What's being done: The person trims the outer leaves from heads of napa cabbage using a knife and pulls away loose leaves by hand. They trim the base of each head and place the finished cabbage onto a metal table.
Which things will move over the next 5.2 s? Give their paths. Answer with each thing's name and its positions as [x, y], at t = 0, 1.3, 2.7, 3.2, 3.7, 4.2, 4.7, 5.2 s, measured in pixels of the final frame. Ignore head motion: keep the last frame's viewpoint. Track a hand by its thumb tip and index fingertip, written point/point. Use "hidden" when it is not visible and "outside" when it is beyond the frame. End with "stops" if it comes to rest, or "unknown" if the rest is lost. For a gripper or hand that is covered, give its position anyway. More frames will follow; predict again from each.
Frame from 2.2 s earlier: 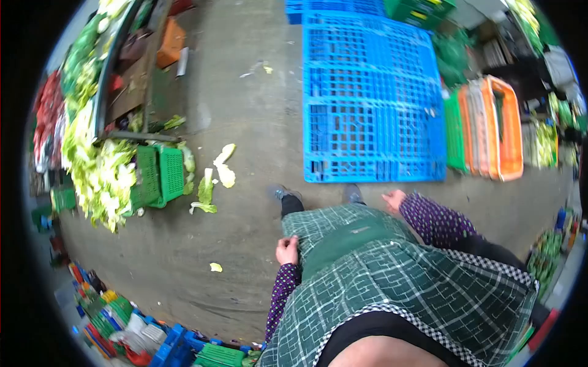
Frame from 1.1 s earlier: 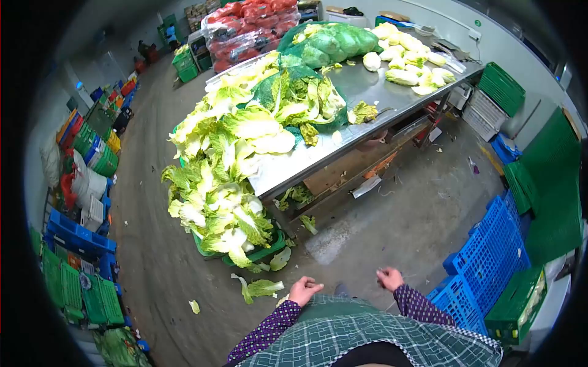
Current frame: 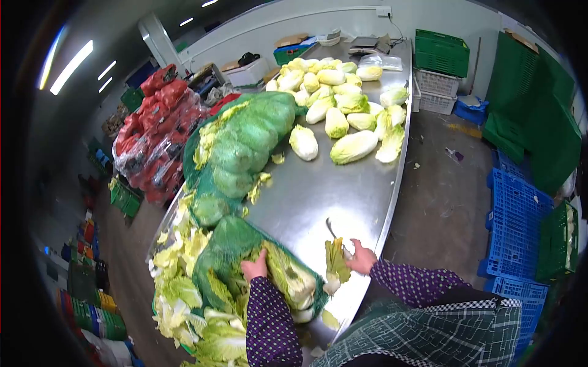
curved knife: [338, 239] [303, 314] [275, 355] [279, 345] [235, 342] [220, 318] [245, 341] [254, 358]
head of napa cabbage: [288, 278] [268, 356] [269, 358] [268, 356] [246, 362] [253, 360] [251, 363] outside
left hand: [265, 253]/[243, 261] outside outside/[242, 359] outside/[244, 357] outside [242, 366]/outside outside outside
right hand: [346, 262]/[353, 242] [299, 327]/[303, 317] [286, 361]/[283, 356] [290, 349]/[282, 340] [241, 349]/[237, 342] [228, 332]/[228, 323] [247, 352]/[245, 340] [255, 363]/[248, 356]

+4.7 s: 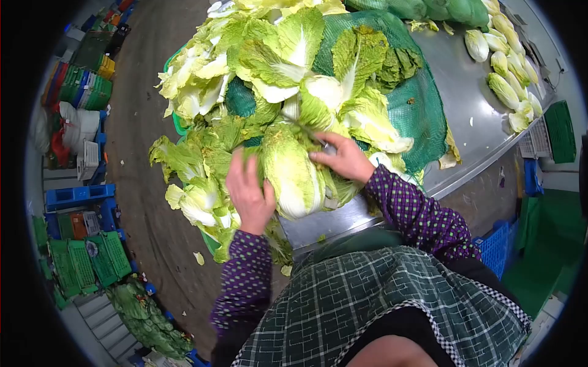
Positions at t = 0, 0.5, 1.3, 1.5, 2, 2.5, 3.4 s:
curved knife: [312, 136] [323, 169] [304, 168] [309, 164] [314, 146] [318, 157] [321, 119]
head of napa cabbage: [291, 172] [292, 187] [279, 181] [280, 180] [298, 184] [305, 190] [313, 217]
left hand: [260, 175]/[240, 160] [281, 214]/[264, 178] [283, 204]/[262, 182] [283, 204]/[262, 182] [302, 206]/[268, 179] [282, 178]/[273, 171] [289, 141]/[279, 136]
right hand: [313, 154]/[316, 134] [326, 179]/[324, 161] [324, 185]/[322, 175] [322, 180]/[321, 172] [331, 174]/[321, 153] [316, 192]/[322, 164] [316, 147]/[325, 126]

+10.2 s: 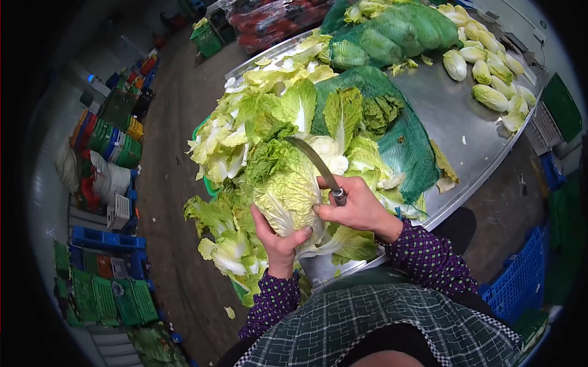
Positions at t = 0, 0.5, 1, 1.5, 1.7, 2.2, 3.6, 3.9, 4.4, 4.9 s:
curved knife: [323, 171] [336, 173] [314, 184] [337, 180] [325, 162] [348, 163] [337, 158] [386, 150] [329, 198] [385, 155]
head of napa cabbage: [285, 191] [242, 193] [264, 187] [254, 184] [267, 190] [260, 211] [319, 216] [296, 214] stops
left hand: [306, 228]/[264, 190] [245, 231]/[248, 192] [279, 225]/[256, 195] [249, 216]/[250, 187] [246, 223]/[260, 184] [250, 223]/[249, 192] [319, 231]/[302, 194] [269, 208]/[268, 197] [259, 213]/[266, 187] [267, 223]/[269, 209]
right hand: [319, 207]/[319, 192] [331, 204]/[340, 182] [312, 222]/[310, 199] [324, 201]/[317, 194] [314, 194]/[315, 183] [340, 185]/[342, 180] [317, 197]/[318, 184] [358, 169]/[359, 169] [319, 219]/[319, 186] [370, 169]/[370, 174]

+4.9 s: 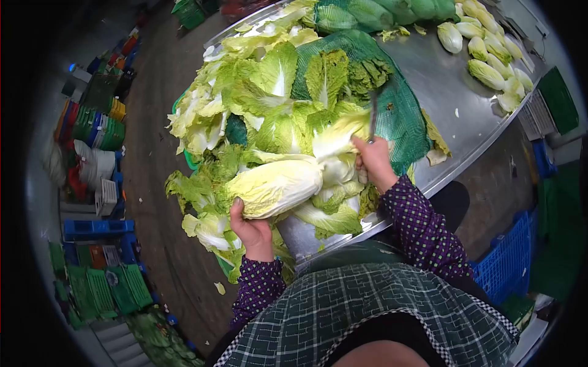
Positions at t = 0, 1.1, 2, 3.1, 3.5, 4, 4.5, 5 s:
curved knife: [372, 121] [304, 180] [314, 171] [326, 133] [332, 176] [318, 165] [347, 159] [363, 150]
head of napa cabbage: [272, 187] [286, 194] [272, 194] [286, 213] [296, 231] [287, 211] [302, 169] [294, 167]
left hand: [241, 197]/[244, 181] [289, 211]/[272, 185] [288, 214]/[254, 185] [283, 242]/[274, 192] [282, 260]/[283, 210] [284, 244]/[276, 189] [292, 201]/[261, 172] [294, 204]/[283, 170]
right hand: [355, 136]/[355, 142] [320, 194]/[324, 191] [312, 200]/[316, 192] [333, 168]/[326, 145] [358, 189]/[348, 178] [315, 229]/[304, 190] [334, 179]/[319, 164] [327, 182]/[327, 158]

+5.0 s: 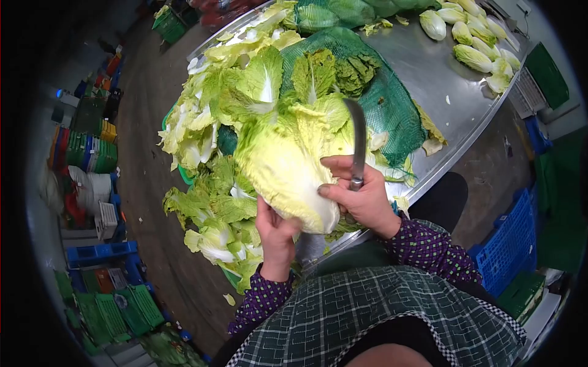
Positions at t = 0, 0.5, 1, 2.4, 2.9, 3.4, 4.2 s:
curved knife: [358, 151] [351, 154] [331, 155] [321, 195] [305, 168] [325, 148] [310, 154]
head of napa cabbage: [289, 176] [303, 157] [232, 160] [221, 169] [245, 156] [257, 152] [244, 157]
left hand: [293, 214]/[279, 179] [290, 206]/[271, 177] [213, 200]/[242, 156] [198, 182]/[225, 150] [232, 172]/[243, 152] [238, 181]/[252, 151] [227, 171]/[238, 153]
right hand: [324, 188]/[322, 163] [326, 185]/[334, 168] [315, 194]/[328, 156] [316, 235]/[317, 224] [290, 223]/[296, 214] [297, 202]/[302, 162] [296, 205]/[308, 156]

